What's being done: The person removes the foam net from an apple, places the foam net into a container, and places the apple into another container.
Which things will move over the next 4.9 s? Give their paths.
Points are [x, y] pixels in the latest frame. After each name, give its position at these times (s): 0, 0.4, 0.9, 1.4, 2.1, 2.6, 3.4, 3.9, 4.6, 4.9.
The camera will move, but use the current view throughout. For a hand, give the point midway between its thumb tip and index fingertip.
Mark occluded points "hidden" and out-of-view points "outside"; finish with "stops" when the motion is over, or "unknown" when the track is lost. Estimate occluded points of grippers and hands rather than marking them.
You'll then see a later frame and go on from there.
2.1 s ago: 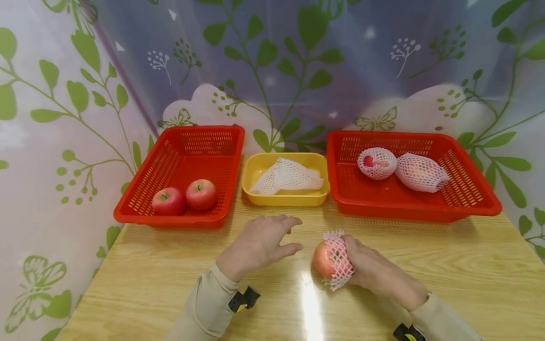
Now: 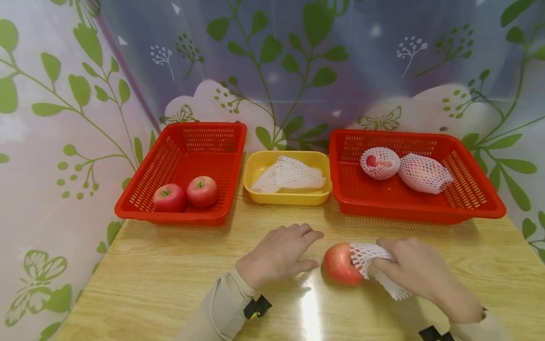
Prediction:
red apple: [342, 263] [327, 267] [327, 267] [327, 267] [327, 267] [328, 266] [277, 213] [202, 153] [185, 171] [187, 173]
white foam net: [373, 261] [356, 254] [326, 199] [293, 178] stops
left hand: [319, 244] [346, 240] [306, 193] [296, 185] [316, 205] [330, 261] [280, 211] [211, 153] [194, 171] [194, 172]
right hand: [366, 252] [349, 245] [355, 221] [362, 235] [348, 247] [333, 260] [302, 229] [308, 232] [333, 239] [336, 239]

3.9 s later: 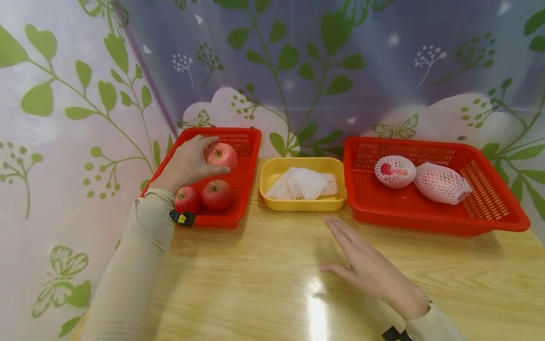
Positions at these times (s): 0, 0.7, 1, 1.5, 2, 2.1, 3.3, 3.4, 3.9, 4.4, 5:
red apple: [221, 157] [203, 174] stops
red apple: [395, 171] [395, 171] [395, 171] [395, 171] [395, 171] [395, 171] [394, 171] [394, 173] [394, 174] [397, 167] [416, 158]
white foam net: [398, 170] [398, 170] [398, 170] [398, 170] [398, 170] [398, 170] [395, 171] [395, 173] [392, 174] [393, 166] [412, 157]
left hand: [227, 157] [209, 174] [210, 175] [213, 161] [276, 150] [297, 158] [323, 226] [322, 227] [316, 229] [315, 226] [316, 231]
right hand: [322, 238] [347, 245] [351, 246] [364, 242] [385, 236] [391, 230] [391, 167] [391, 169] [387, 173] [388, 166] [410, 155]

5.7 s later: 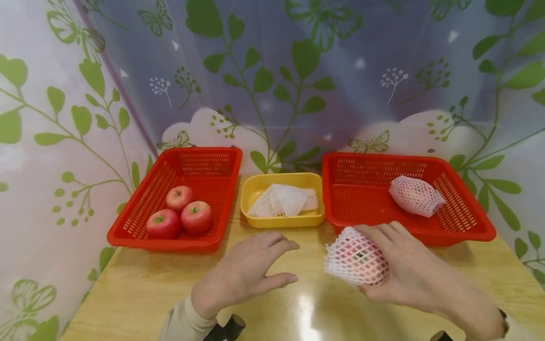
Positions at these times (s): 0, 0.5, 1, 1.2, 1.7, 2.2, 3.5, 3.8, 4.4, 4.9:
red apple: [362, 258] [330, 287] [333, 288] [333, 289] [333, 291] [295, 281] [291, 267] [291, 267] [293, 269] [266, 222]
white foam net: [355, 258] [326, 287] [333, 289] [334, 289] [336, 290] [328, 289] hidden [281, 195] stops
left hand: [296, 258] [296, 266] [300, 269] [300, 271] [300, 271] [296, 269] unknown
right hand: [352, 252] [326, 279] [327, 281] [329, 281] [331, 285] [332, 277] [343, 248] [342, 259] [342, 261] [334, 264]

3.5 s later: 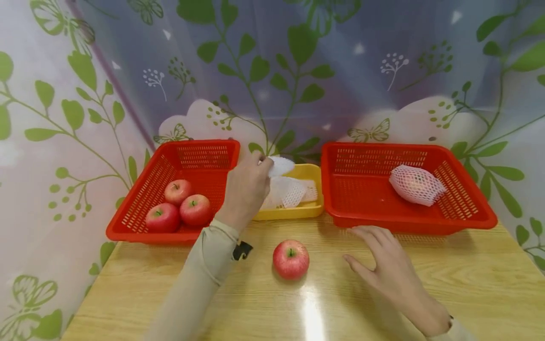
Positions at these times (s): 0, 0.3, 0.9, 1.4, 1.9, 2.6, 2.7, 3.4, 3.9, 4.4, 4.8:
red apple: [290, 260] [290, 260] [292, 261] [264, 215] [212, 166] [211, 185] stops
red apple: [416, 185] [416, 185] [416, 185] [416, 185] [416, 185] [416, 185] [416, 185] [416, 185] [409, 183] [412, 179] [409, 171]
white foam net: [418, 185] [418, 185] [418, 185] [418, 185] [418, 185] [418, 185] [418, 185] [418, 185] [406, 181] [408, 177] [405, 170]
right hand: [342, 240] [342, 250] [342, 252] [334, 255] [337, 257] [346, 260] [347, 259] [413, 177] [404, 180] [406, 178] [400, 172]

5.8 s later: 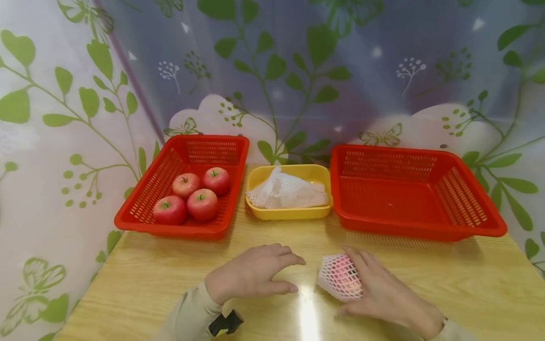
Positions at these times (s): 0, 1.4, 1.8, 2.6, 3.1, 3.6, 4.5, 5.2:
red apple: [345, 277] [338, 279] [338, 282] [333, 277] stops
white foam net: [340, 277] [335, 280] [335, 282] [337, 280] [339, 279] [340, 279] [346, 280] [349, 283]
right hand: [336, 269] [335, 274] [335, 275] [341, 268] [343, 271] [345, 278] [352, 280] [351, 277]

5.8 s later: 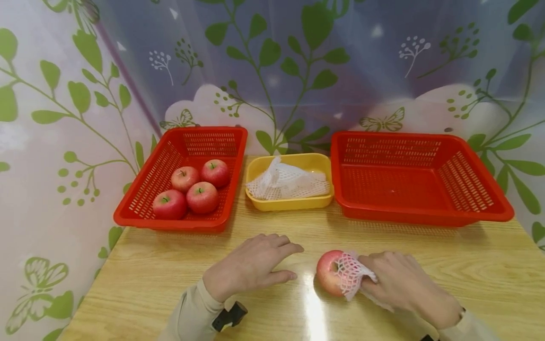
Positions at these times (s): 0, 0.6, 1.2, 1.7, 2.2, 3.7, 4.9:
red apple: [337, 273] [339, 277] [333, 281] [343, 289] [343, 289] [343, 289] [254, 195]
white foam net: [354, 276] [352, 277] [360, 285] [379, 283] [351, 265] [312, 173] [312, 175]
left hand: [298, 258] [300, 259] [299, 258] [300, 259] [343, 258] [310, 196] [261, 195]
right hand: [356, 270] [343, 270] [353, 285] [372, 284] [345, 262] [367, 253] [354, 259]

